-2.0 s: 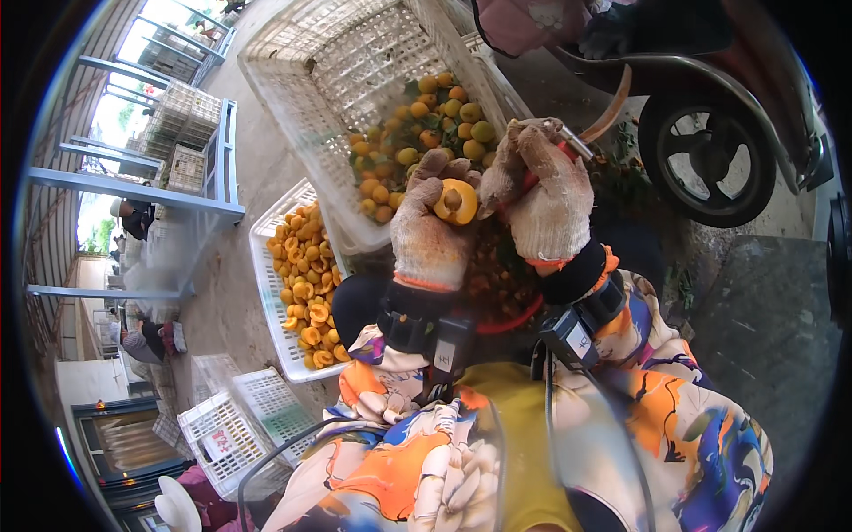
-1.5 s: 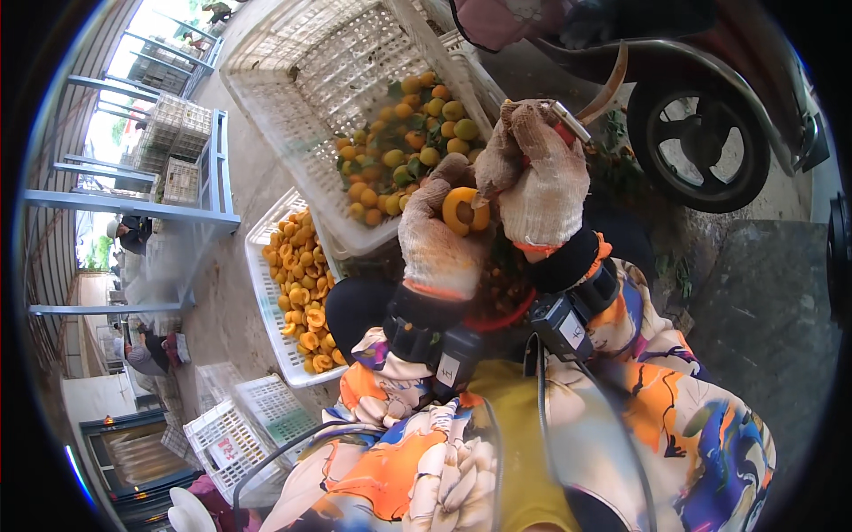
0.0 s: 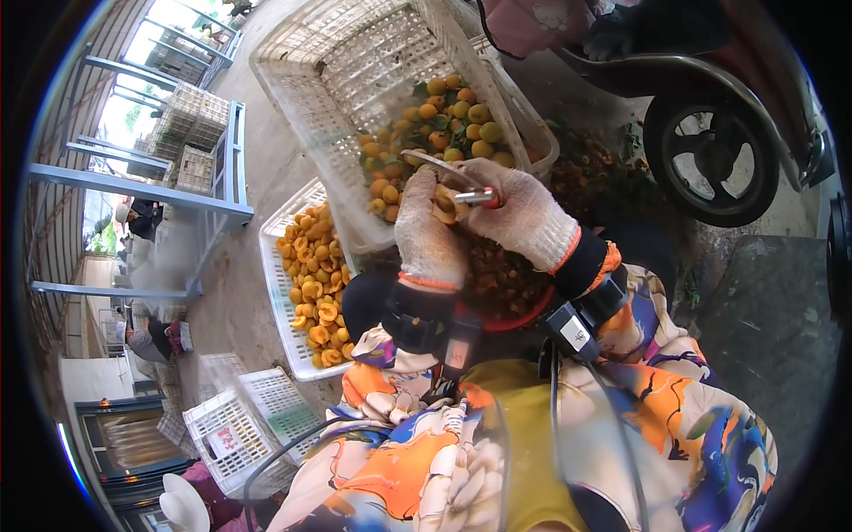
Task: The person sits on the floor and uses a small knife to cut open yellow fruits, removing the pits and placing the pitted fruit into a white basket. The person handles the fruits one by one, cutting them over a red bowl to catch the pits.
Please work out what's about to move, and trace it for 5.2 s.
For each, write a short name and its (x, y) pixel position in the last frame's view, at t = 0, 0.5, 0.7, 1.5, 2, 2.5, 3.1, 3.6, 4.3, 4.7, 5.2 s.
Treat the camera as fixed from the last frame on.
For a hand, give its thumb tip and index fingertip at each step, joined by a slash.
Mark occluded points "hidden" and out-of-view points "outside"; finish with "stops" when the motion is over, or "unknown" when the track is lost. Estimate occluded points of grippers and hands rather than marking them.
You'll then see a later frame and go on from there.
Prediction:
curved knife with red handle: (473, 186) (470, 202) (532, 127) (518, 135) (511, 137) (493, 155) (486, 173) (491, 173) (494, 157) (504, 170) (478, 188)
yellow apricot: (449, 203) (408, 205) hidden hidden hidden hidden hidden hidden hidden hidden hidden
yellow apricot: hidden hidden hidden hidden (421, 172) (462, 183) (451, 194) (461, 193) (462, 183) (442, 171) (441, 174)
left hand: (421, 175)/(439, 168) (373, 181)/(390, 179) (299, 207)/(296, 199) (394, 199)/(391, 187) (409, 164)/(424, 169) (470, 201)/(457, 159) (438, 204)/(455, 163) (451, 199)/(472, 167) (479, 198)/(459, 151) (426, 173)/(446, 146) (431, 175)/(442, 156)
right hand: (461, 218)/(453, 186) (485, 236)/(477, 210) (533, 156)/(521, 137) (510, 165)/(501, 144) (500, 171)/(488, 151) (490, 187)/(478, 164) (486, 199)/(490, 204) (488, 198)/(494, 202) (497, 181)/(479, 195) (493, 197)/(489, 204) (490, 209)/(496, 200)

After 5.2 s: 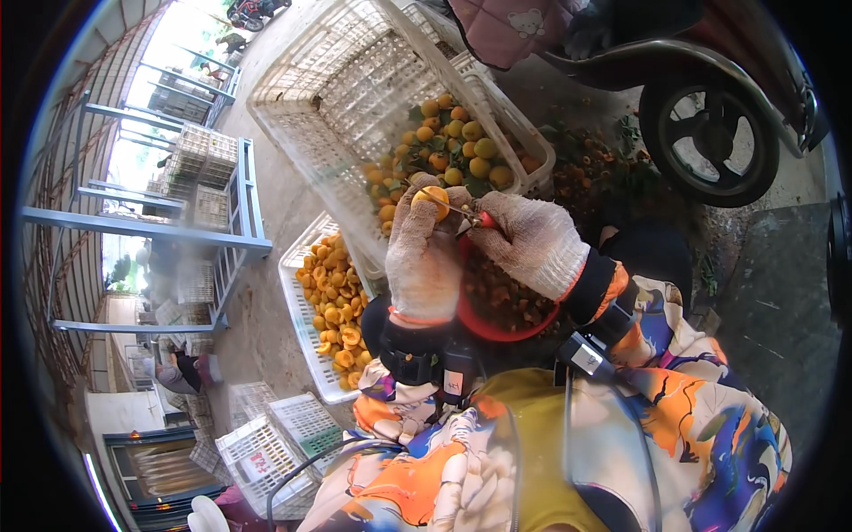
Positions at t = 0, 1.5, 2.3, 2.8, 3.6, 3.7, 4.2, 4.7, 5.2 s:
curved knife with red handle: (466, 213) (464, 217) (457, 231) (455, 235) (470, 232) (469, 232) (482, 221) (495, 198) (540, 124)
yellow apricot: (430, 203) (431, 218) (437, 223) (437, 228) (460, 220) (459, 222) (466, 220) (442, 231) (444, 273)
left hand: (421, 206)/(429, 186) (415, 235)/(433, 186) (444, 241)/(443, 191) (435, 243)/(435, 195) (466, 241)/(449, 199) (468, 240)/(450, 200) (458, 234)/(462, 206) (429, 230)/(442, 198) (436, 267)/(442, 251)
right hand: (480, 231)/(485, 221) (463, 240)/(461, 243) (457, 257)/(467, 254) (456, 256)/(465, 247) (472, 249)/(471, 215) (471, 246)/(470, 214) (482, 253)/(457, 222) (485, 236)/(463, 204) (503, 166)/(492, 114)

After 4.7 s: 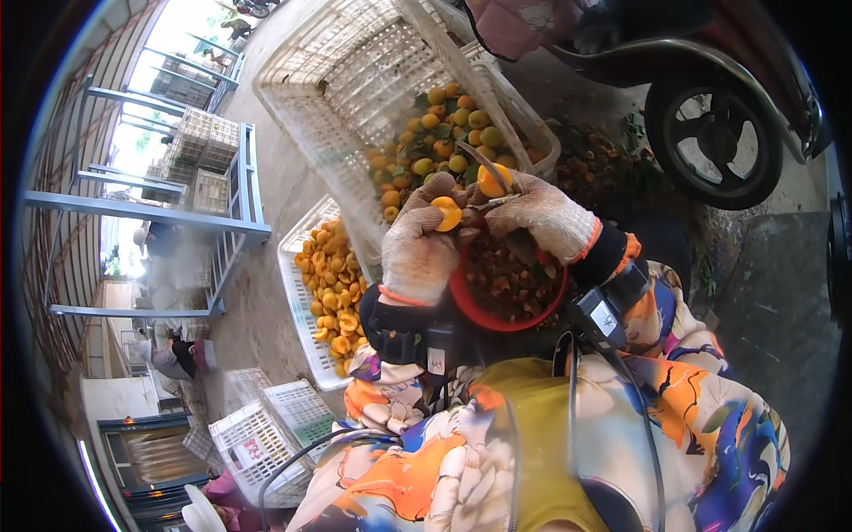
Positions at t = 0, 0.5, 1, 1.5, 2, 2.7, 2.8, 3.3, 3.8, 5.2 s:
curved knife with red handle: (501, 181) (549, 108) (336, 260) (497, 131) (592, 132) (564, 114) (571, 111) (533, 140) (509, 152) (479, 185)
yellow apricot: (446, 213) (445, 257) (408, 281) (412, 219) (479, 207) (406, 210) (327, 220) hidden hidden hidden
left hand: (432, 211)/(446, 180) (438, 251)/(444, 235) (404, 269)/(408, 259) (394, 206)/(411, 189) (460, 190)/(483, 170) (383, 199)/(379, 184) (336, 224)/(322, 211) (369, 216)/(367, 206) (394, 197)/(392, 189) (421, 224)/(433, 201)
right hand: (489, 219)/(468, 187) (510, 149)/(501, 97) (340, 259)/(326, 247) (464, 140)/(453, 120) (500, 141)/(507, 105) (530, 126)/(528, 110) (541, 117)/(536, 102) (523, 146)/(514, 140) (496, 167)/(487, 147) (476, 217)/(472, 206)

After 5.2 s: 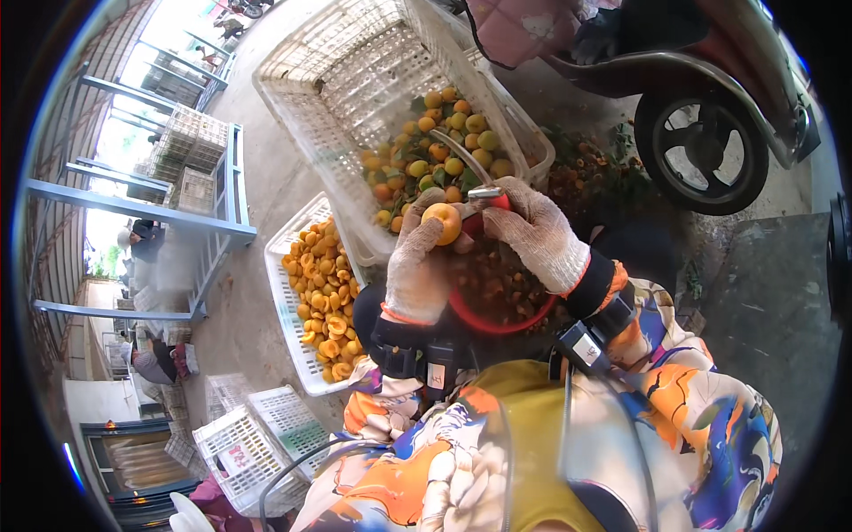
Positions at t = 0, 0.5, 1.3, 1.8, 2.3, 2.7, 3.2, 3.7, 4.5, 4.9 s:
curved knife with red handle: (487, 184) (473, 200) (480, 192) (500, 190) (481, 214) (487, 215) (485, 224) (478, 223) (483, 223) (474, 220)
large yellow apricot: (441, 223) (451, 216) (456, 203) (445, 200) (470, 202) (473, 199) (472, 209) (460, 208) stops
left hand: (429, 220)/(438, 199) (444, 213)/(444, 191) (449, 204)/(456, 180) (428, 206)/(435, 168) (473, 221)/(454, 149) (475, 224)/(475, 167) (470, 230)/(474, 174) (474, 232)/(465, 173) (477, 217)/(458, 177) (478, 215)/(451, 179)
right hand: (485, 213)/(478, 204) (475, 224)/(489, 220) (478, 213)/(481, 220) (490, 233)/(487, 226) (479, 246)/(478, 242) (479, 244)/(481, 238) (479, 248)/(477, 234) (478, 236)/(479, 232) stops

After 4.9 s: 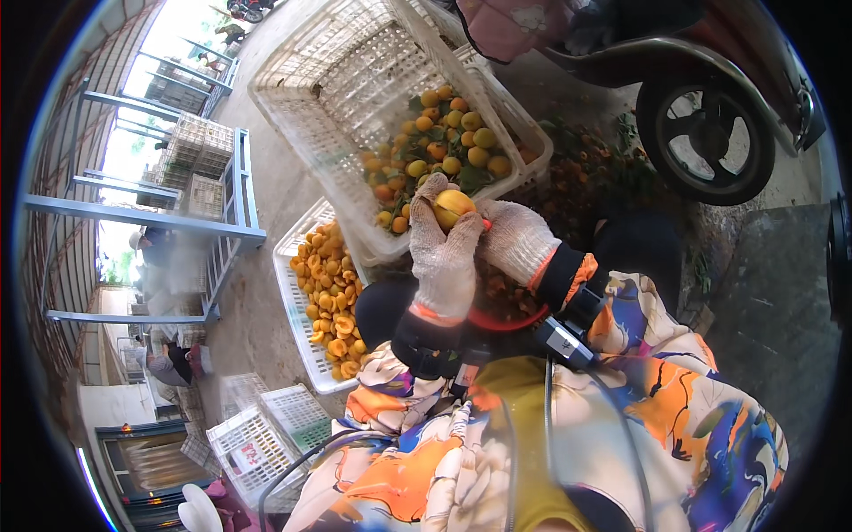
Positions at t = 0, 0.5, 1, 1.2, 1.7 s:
curved knife with red handle: (470, 219) (463, 218) (457, 221) (459, 227) (492, 184)
large yellow apricot: (454, 209) (465, 217) (459, 219) (461, 223) (424, 237)
left hand: (469, 216)/(442, 181) (475, 230)/(461, 192) (473, 228)/(447, 194) (475, 235)/(456, 199) (414, 241)/(418, 201)
right hand: (474, 231)/(477, 227) (467, 241)/(460, 219) (472, 242)/(475, 224) (469, 237)/(466, 213) (480, 224)/(469, 187)

